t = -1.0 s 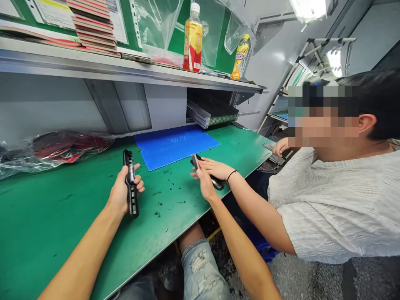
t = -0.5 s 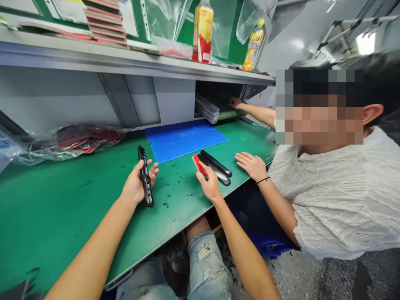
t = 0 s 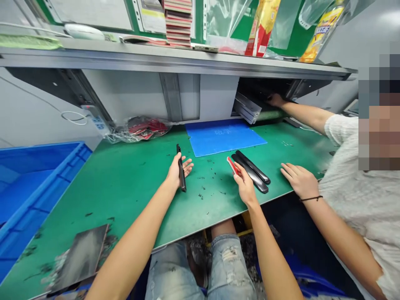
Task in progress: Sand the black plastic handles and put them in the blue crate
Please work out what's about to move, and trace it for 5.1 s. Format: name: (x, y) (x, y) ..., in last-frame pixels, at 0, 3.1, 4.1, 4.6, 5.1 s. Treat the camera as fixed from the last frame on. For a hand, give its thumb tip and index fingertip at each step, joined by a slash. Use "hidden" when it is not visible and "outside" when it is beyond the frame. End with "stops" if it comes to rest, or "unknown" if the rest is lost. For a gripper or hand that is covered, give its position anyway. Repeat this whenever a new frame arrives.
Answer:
red and grey sanding pad: (234, 167) (224, 150) stops
left hand: (182, 153)/(186, 157) (174, 157)/(179, 156) (178, 159)/(181, 159) (180, 157)/(183, 159) unknown
right hand: (235, 175)/(236, 164) (226, 156)/(225, 149) stops

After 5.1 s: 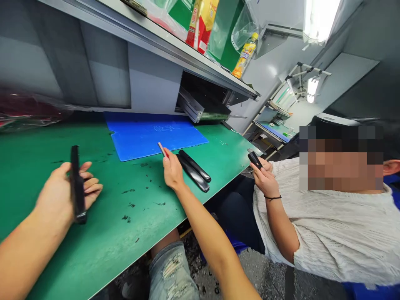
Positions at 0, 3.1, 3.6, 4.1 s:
red and grey sanding pad: (163, 151) (170, 211) (167, 187) (171, 187)
right hand: (166, 156)/(167, 149) (167, 238)/(174, 198) (162, 195)/(171, 177) (163, 194)/(170, 183)

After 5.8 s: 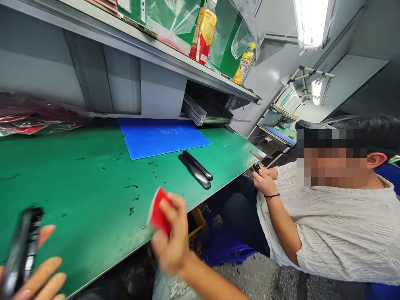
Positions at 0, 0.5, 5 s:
red and grey sanding pad: (160, 212) (172, 199) (170, 233)
right hand: (157, 224)/(163, 201) (177, 212)/(173, 203) (178, 234)/(164, 215)

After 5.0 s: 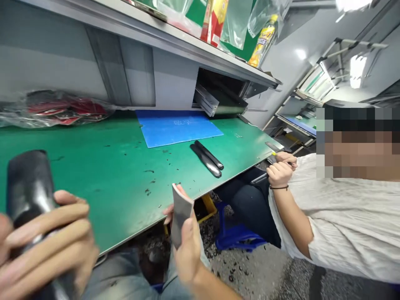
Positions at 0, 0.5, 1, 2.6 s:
red and grey sanding pad: (181, 214) (187, 225) (145, 294) (152, 240)
black plastic handle: (36, 221) (137, 227) hidden (90, 174)
black plastic handle: (206, 161) (206, 161) (206, 161) (137, 271)
left hand: (68, 206)/(65, 198) (133, 186)/(137, 184) unknown
right hand: (188, 216)/(175, 198) (185, 242)/(180, 218) outside (211, 177)/(203, 169)

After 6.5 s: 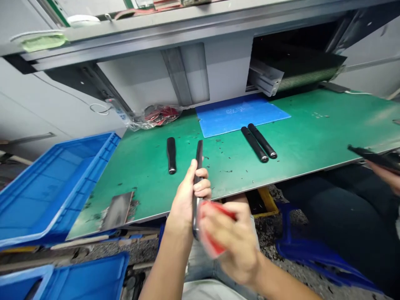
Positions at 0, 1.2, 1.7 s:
red and grey sanding pad: (216, 227) (217, 245) (252, 238)
black plastic handle: (198, 187) (156, 160) (165, 156)
left hand: (193, 165)/(201, 161) (164, 147)/(158, 146) (227, 139)/(224, 132)
right hand: (203, 269)/(192, 252) (222, 268)/(217, 237) (271, 251)/(269, 225)

